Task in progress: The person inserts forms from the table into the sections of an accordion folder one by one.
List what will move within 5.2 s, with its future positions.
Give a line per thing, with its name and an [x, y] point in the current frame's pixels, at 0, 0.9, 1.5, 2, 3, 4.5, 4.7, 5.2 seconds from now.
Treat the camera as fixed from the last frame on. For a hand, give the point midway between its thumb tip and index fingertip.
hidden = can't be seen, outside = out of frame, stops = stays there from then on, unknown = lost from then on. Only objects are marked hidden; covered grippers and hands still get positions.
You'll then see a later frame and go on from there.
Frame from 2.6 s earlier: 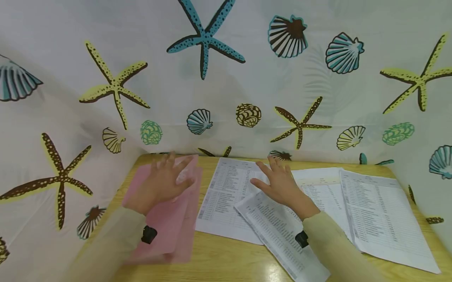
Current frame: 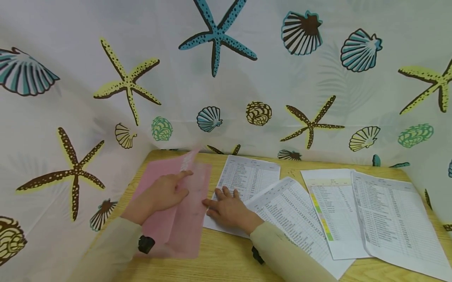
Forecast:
left hand: [182, 176] [169, 164] [163, 162] [168, 164] [155, 158] [161, 160] stops

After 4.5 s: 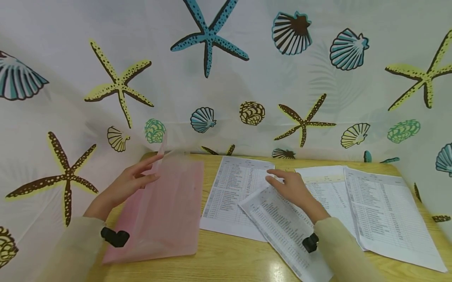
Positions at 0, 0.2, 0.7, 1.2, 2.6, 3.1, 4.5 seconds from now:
right hand: [251, 171] [266, 169] [297, 167] [331, 170] [388, 196] [391, 209] [387, 216]

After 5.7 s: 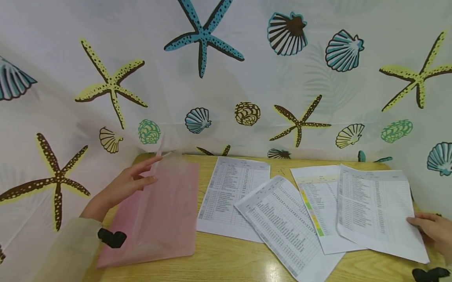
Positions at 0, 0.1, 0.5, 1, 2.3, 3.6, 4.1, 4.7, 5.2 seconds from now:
white form with gray table: [377, 210] [376, 209] [366, 205] [350, 198] [297, 191] [251, 185] [228, 182] [204, 185] [190, 191]
right hand: [381, 212] [379, 211] [368, 204] [354, 196] [303, 186] [263, 176] [245, 173] [224, 172] [210, 173]

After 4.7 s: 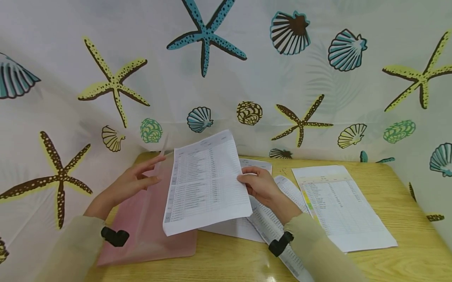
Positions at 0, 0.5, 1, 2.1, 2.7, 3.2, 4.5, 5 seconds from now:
white form with gray table: [206, 184] [192, 190] [180, 191] [171, 192] [169, 195] [166, 196] [160, 198] [160, 197]
right hand: [226, 171] [212, 172] [200, 175] [186, 177] [182, 181] [175, 184] [167, 187] [168, 184]

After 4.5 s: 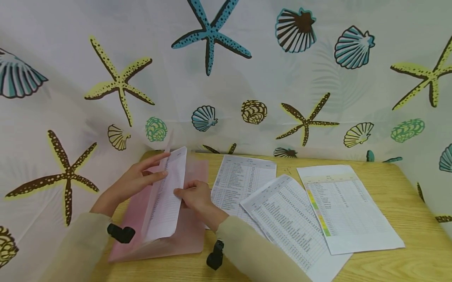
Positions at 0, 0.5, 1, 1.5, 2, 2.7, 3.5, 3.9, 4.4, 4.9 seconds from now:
right hand: [171, 185] [173, 182] [196, 172] [225, 167] [254, 167] [295, 172] [336, 181] [350, 187] [357, 194] [347, 197]

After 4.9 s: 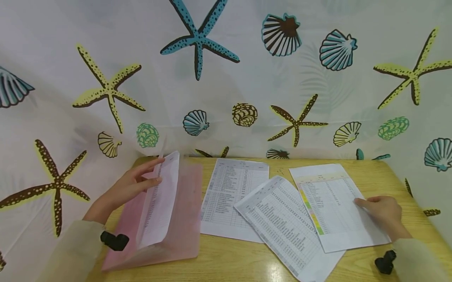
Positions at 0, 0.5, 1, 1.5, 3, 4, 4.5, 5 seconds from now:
white form with yellow, orange and green markings: [336, 205] [334, 204] [332, 205] [331, 204] [313, 194] [272, 189] [251, 187] [232, 188]
right hand: [339, 195] [336, 197] [335, 196] [334, 196] [316, 187] [277, 180] [260, 177] [243, 177]

